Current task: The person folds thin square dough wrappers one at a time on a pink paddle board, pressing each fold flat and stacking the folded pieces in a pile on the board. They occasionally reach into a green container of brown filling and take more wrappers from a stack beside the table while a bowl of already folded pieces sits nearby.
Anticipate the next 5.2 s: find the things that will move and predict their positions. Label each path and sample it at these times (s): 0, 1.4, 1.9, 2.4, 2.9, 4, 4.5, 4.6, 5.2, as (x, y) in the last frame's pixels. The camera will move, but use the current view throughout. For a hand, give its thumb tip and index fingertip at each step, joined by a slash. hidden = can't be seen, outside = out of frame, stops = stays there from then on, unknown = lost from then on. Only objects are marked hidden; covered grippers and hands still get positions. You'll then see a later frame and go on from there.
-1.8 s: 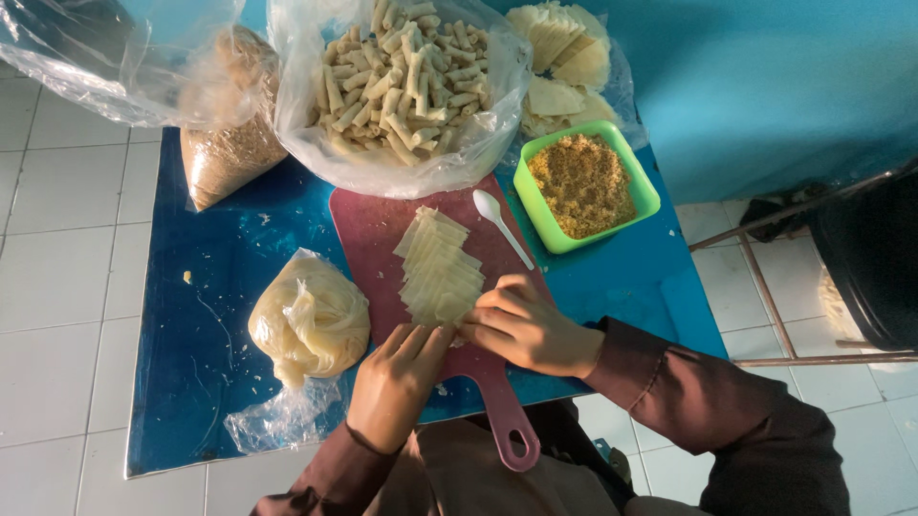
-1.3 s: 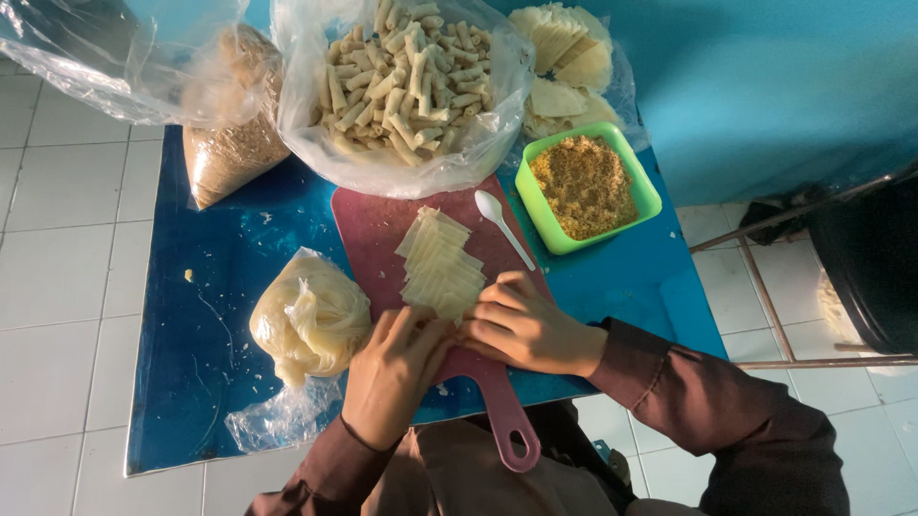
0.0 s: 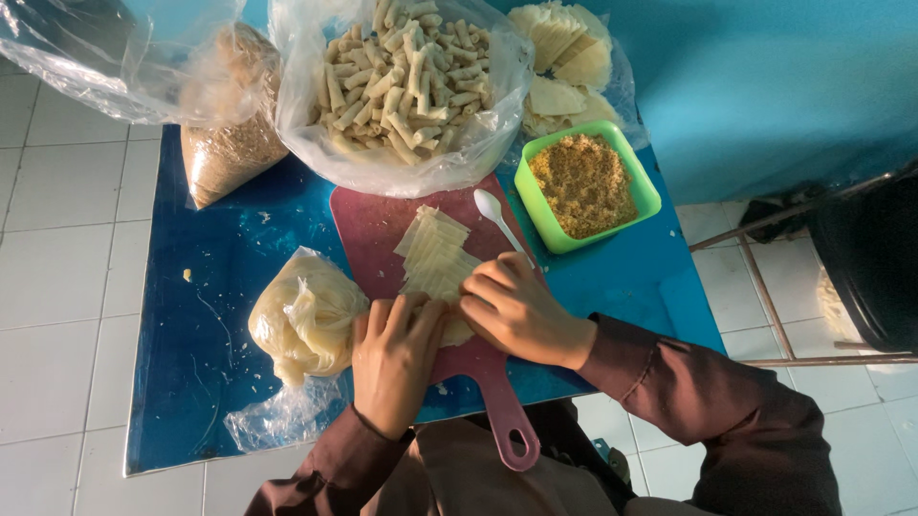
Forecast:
thin square dough wrapper: (452, 307) (440, 295) (460, 271) hidden hidden hidden hidden hidden hidden
left hand: (439, 324)/(441, 303) (427, 324)/(414, 283) (428, 329)/(413, 302) (427, 336)/(412, 314) (427, 333)/(419, 321) (427, 334)/(411, 311) (429, 328)/(412, 303) (433, 328)/(416, 303) (437, 329)/(427, 308)
right hand: (472, 316)/(467, 305) (467, 314)/(450, 296) (471, 274)/(472, 259) (568, 137)/(555, 137) (550, 206)/(549, 198) (459, 333)/(445, 320) (462, 330)/(449, 320) (461, 331)/(453, 318) (493, 310)/(483, 299)

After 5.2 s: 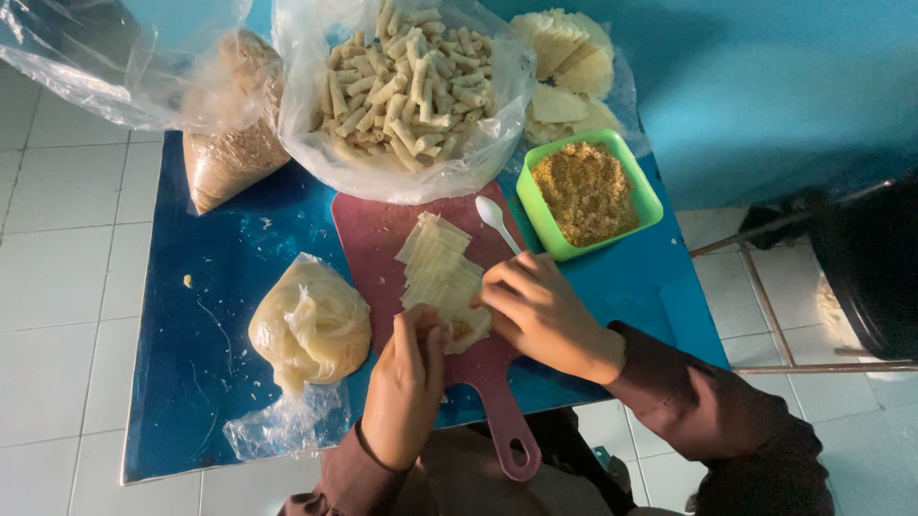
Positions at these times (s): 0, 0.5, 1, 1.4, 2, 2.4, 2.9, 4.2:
left hand: (438, 335)/(428, 314) (449, 349)/(446, 325) (450, 347)/(450, 317) (451, 344)/(444, 307) (440, 362)/(437, 341) (439, 355)/(438, 336) (443, 335)/(434, 321) (431, 352)/(438, 318)
right hand: (493, 316)/(484, 305) (487, 320)/(492, 309) (478, 325)/(483, 311) (487, 342)/(466, 329) (489, 355)/(464, 331) (474, 367)/(467, 340) (467, 332)/(462, 311) (472, 338)/(461, 318)

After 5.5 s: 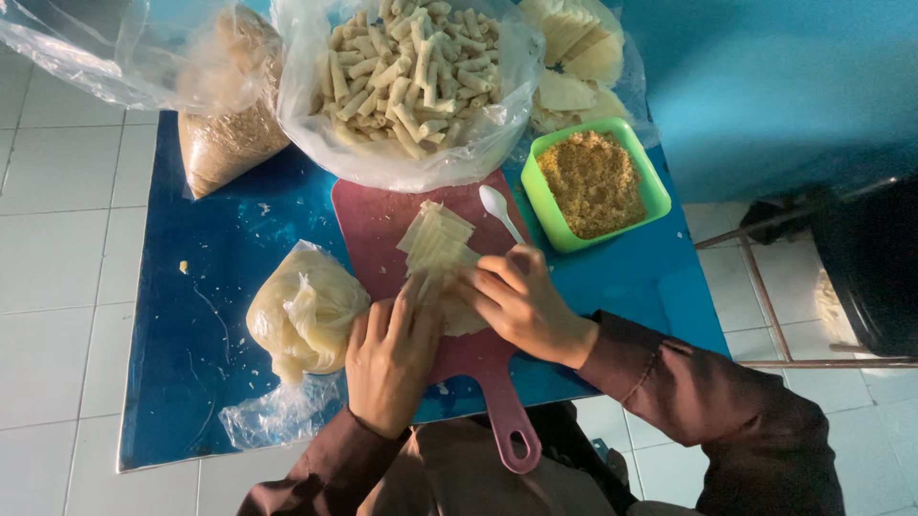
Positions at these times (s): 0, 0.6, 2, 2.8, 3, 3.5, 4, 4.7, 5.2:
thin square dough wrapper: hidden hidden (460, 304) (442, 314) (448, 314) (462, 308) stops
left hand: (430, 325)/(432, 291) (433, 318)/(427, 296) (429, 315)/(413, 307) (430, 317)/(413, 303) (435, 317)/(421, 303) (443, 317)/(432, 305) (450, 325)/(449, 308) (457, 323)/(453, 302) (455, 329)/(449, 311)
right hand: (478, 304)/(459, 284) (464, 276)/(447, 265) (563, 196)/(564, 190) (453, 321)/(442, 310) (456, 316)/(447, 305) (498, 300)/(496, 287) (493, 310)/(500, 294) (475, 313)/(475, 282) (484, 327)/(472, 315)

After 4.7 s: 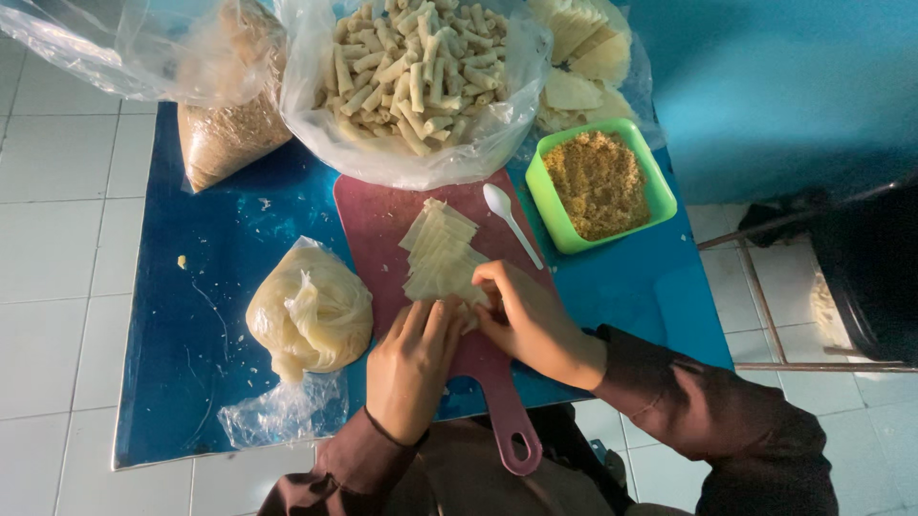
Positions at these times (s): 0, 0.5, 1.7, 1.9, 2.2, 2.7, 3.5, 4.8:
thin square dough wrapper: (466, 311) (465, 313) (459, 305) (456, 310) (454, 299) (454, 295) (453, 294) (447, 297)
left hand: (457, 322)/(454, 301) (455, 328)/(449, 310) (448, 313)/(442, 306) (445, 324)/(445, 307) (446, 309)/(439, 300) (444, 307)/(439, 294) (434, 334)/(444, 294) (434, 334)/(439, 302)
right hand: (475, 312)/(475, 281) (484, 327)/(472, 315) (470, 314)/(466, 299) (470, 322)/(463, 304) (473, 305)/(465, 291) (474, 301)/(465, 289) (461, 298)/(460, 284) (463, 292)/(455, 282)

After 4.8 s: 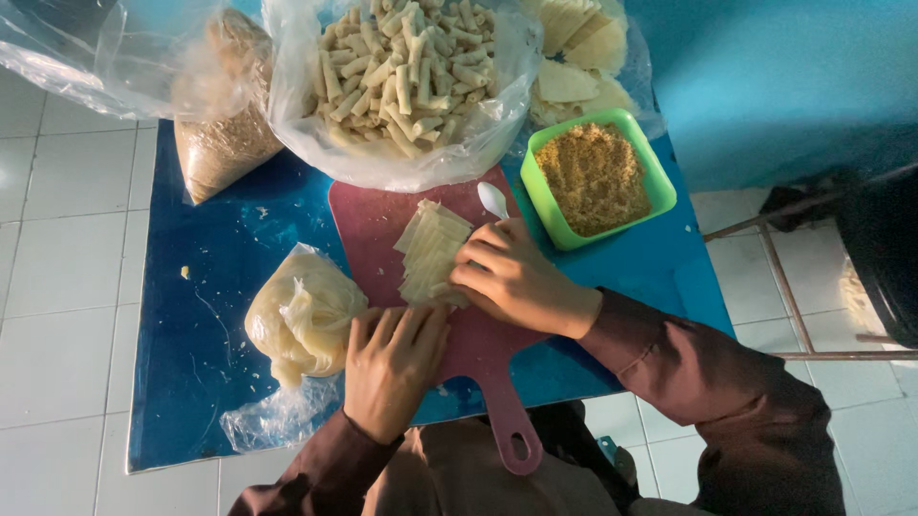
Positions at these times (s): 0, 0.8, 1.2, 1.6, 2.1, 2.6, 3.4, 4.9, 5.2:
thin square dough wrapper: (450, 297) (448, 276) (435, 268) (442, 260) (445, 240) (487, 185) hidden hidden hidden
left hand: (438, 333)/(441, 302) (431, 299)/(433, 262) (423, 288)/(410, 256) (433, 292)/(419, 265) (430, 304)/(423, 269) (292, 351)/(224, 300) (433, 312)/(416, 299) (435, 288)/(418, 274) (438, 284)/(422, 269)
right hand: (467, 291)/(458, 281) (461, 278)/(457, 265) (464, 277)/(447, 262) (462, 264)/(458, 253) (461, 244)/(457, 227) (487, 185)/(494, 176) (580, 205)/(585, 194) (452, 293)/(446, 280) (470, 282)/(468, 267)

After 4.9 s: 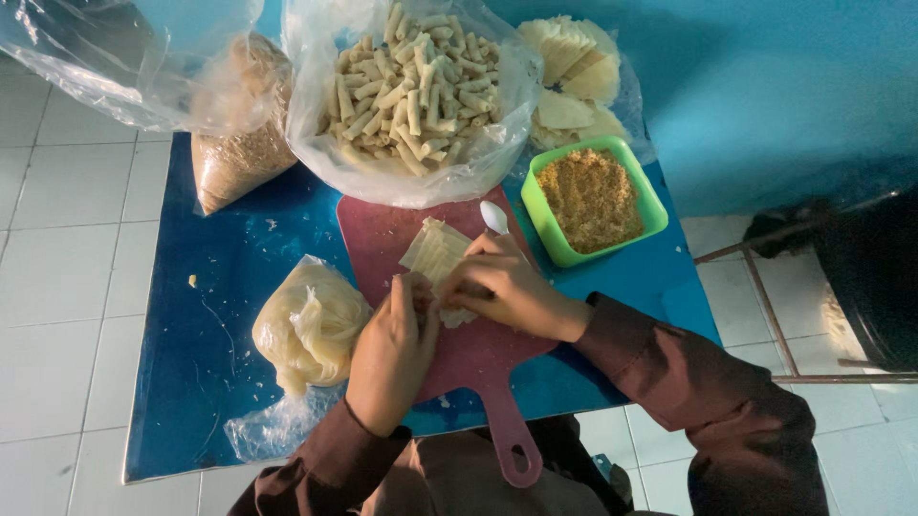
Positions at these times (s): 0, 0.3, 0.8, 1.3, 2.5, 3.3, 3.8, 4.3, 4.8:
left hand: (434, 303)/(418, 289) (438, 299)/(422, 284) (449, 312)/(451, 297) (455, 316)/(455, 295) (444, 300)/(430, 292) (444, 316)/(442, 296) (441, 293)/(434, 287) (440, 289)/(429, 279) (440, 291)/(434, 277)
right hand: (451, 308)/(445, 295) (468, 298)/(467, 283) (482, 299)/(489, 285) (474, 301)/(475, 286) (463, 301)/(459, 290) (467, 312)/(455, 294) (462, 296)/(457, 283) (457, 292)/(458, 279) (462, 290)/(454, 275)

